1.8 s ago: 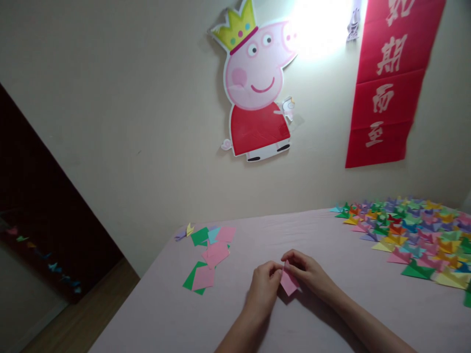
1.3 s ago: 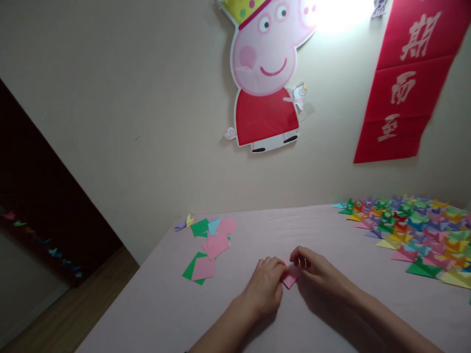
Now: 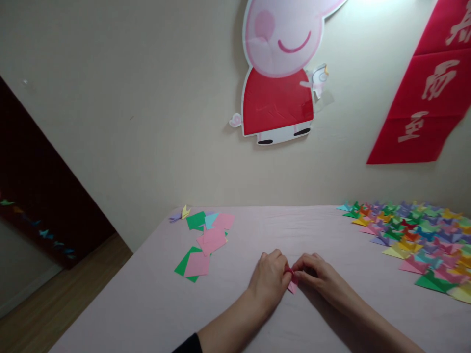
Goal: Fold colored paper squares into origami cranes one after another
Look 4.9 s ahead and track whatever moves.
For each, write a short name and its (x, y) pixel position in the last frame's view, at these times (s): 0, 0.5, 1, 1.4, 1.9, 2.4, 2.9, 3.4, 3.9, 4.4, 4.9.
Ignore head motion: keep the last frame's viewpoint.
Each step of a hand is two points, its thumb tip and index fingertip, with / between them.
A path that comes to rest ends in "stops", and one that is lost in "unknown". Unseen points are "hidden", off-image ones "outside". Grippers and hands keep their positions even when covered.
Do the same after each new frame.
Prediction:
pink origami paper crane: (291, 281) (288, 280) (288, 279) (289, 279) (288, 278) (286, 277) (285, 276) (291, 265) (292, 268) (291, 269) (292, 263)
left hand: (288, 271)/(288, 276) (283, 264)/(289, 271) (286, 259)/(288, 270) (287, 267)/(285, 272) (286, 264)/(289, 272) (286, 259)/(287, 271) (282, 252)/(286, 267) (287, 266)/(290, 252) (287, 267)/(289, 254) (282, 267)/(289, 254) (303, 310)/(291, 270)
right hand: (294, 271)/(295, 278) (288, 269)/(292, 274) (289, 270)/(294, 273) (290, 270)/(293, 274) (289, 268)/(291, 276) (291, 271)/(296, 277) (292, 270)/(298, 277) (294, 263)/(298, 269) (298, 265)/(292, 268) (301, 263)/(294, 268) (291, 263)/(285, 258)

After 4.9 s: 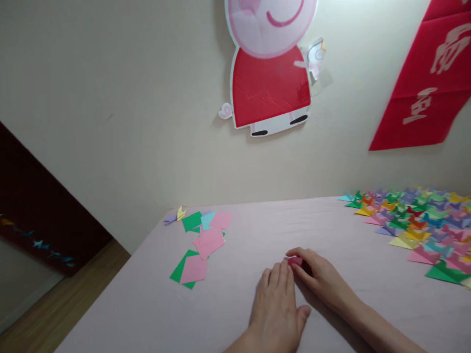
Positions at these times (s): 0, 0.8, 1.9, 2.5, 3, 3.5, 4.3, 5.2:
left hand: (308, 311)/(293, 269) (310, 305)/(290, 269) (319, 311)/(296, 265) (323, 314)/(295, 260) (322, 311)/(295, 264) (323, 315)/(295, 265) (314, 320)/(283, 268) (316, 326)/(282, 271)
right hand: (292, 262)/(286, 257) (290, 260)/(287, 270) (301, 249)/(303, 265) (298, 251)/(303, 266) (305, 248)/(305, 259) (305, 255)/(296, 246) (300, 257)/(289, 243) (303, 256)/(290, 243)

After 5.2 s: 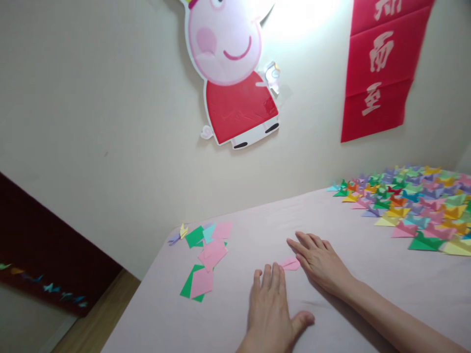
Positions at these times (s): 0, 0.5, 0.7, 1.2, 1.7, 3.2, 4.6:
pink origami paper crane: (289, 266) (288, 266) (291, 267) (288, 262) (290, 264) (284, 249) (287, 255)
left hand: (317, 314)/(283, 269) (296, 281)/(281, 252) (300, 272)/(292, 260) (290, 261)/(287, 261) (290, 261)/(286, 263) (285, 252)/(286, 255) (287, 253)/(288, 262)
right hand: (301, 252)/(288, 242) (302, 259)/(295, 264) (304, 264)/(296, 268) (294, 262)/(294, 266) (293, 258)/(294, 260) (286, 249)/(287, 252) (285, 249)/(289, 252)

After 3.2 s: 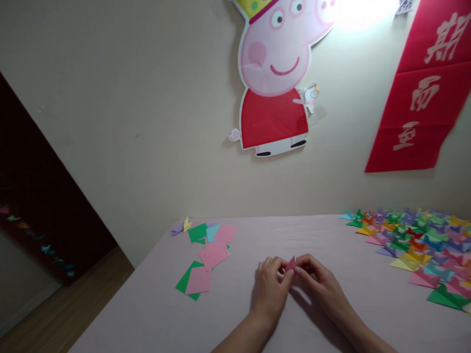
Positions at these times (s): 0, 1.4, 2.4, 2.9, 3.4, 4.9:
right hand: (295, 267)/(294, 270) (295, 266)/(296, 271) (295, 266)/(295, 272) (297, 266)/(298, 273) (296, 266)/(299, 274) (293, 270)/(295, 279)

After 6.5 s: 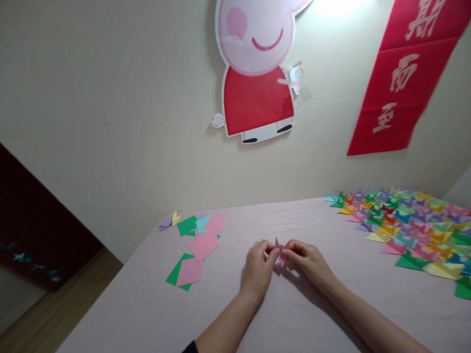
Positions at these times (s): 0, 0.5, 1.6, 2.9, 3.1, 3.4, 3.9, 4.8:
pink origami paper crane: (280, 252) (282, 251) (284, 253) (287, 258) (284, 258) (282, 256) (281, 252) (284, 252)
left hand: (279, 248)/(278, 257) (287, 256)/(286, 267) (281, 255)/(282, 258) (281, 255)/(280, 256) (281, 253)/(278, 257) (278, 253)/(277, 257) (275, 250)/(276, 258) (281, 250)/(280, 256)

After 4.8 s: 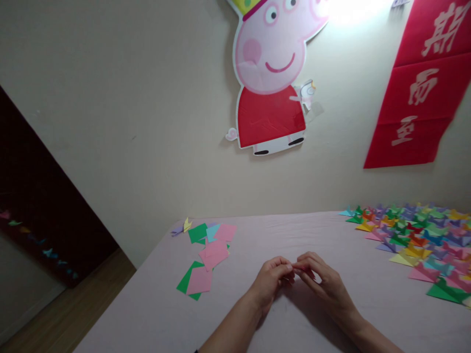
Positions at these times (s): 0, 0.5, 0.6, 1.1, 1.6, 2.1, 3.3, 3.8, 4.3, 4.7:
pink origami paper crane: (297, 268) (301, 267) (302, 268) (304, 275) (292, 269) (291, 266) (293, 260) (293, 259) (292, 260) (292, 266)
left hand: (294, 266)/(292, 272) (291, 270)/(293, 273) (292, 270)/(294, 274) (299, 274)/(298, 277) (287, 259)/(286, 270) (287, 257)/(285, 270) (293, 263)/(290, 267) (292, 262)/(287, 265) (289, 261)/(279, 264) (293, 270)/(286, 263)
right hand: (296, 269)/(294, 274) (296, 265)/(299, 274) (296, 265)/(299, 273) (296, 262)/(298, 271) (297, 263)/(293, 254) (294, 269)/(294, 272) (295, 262)/(297, 269) (295, 262)/(300, 269) (295, 262)/(302, 256) (293, 264)/(298, 274)

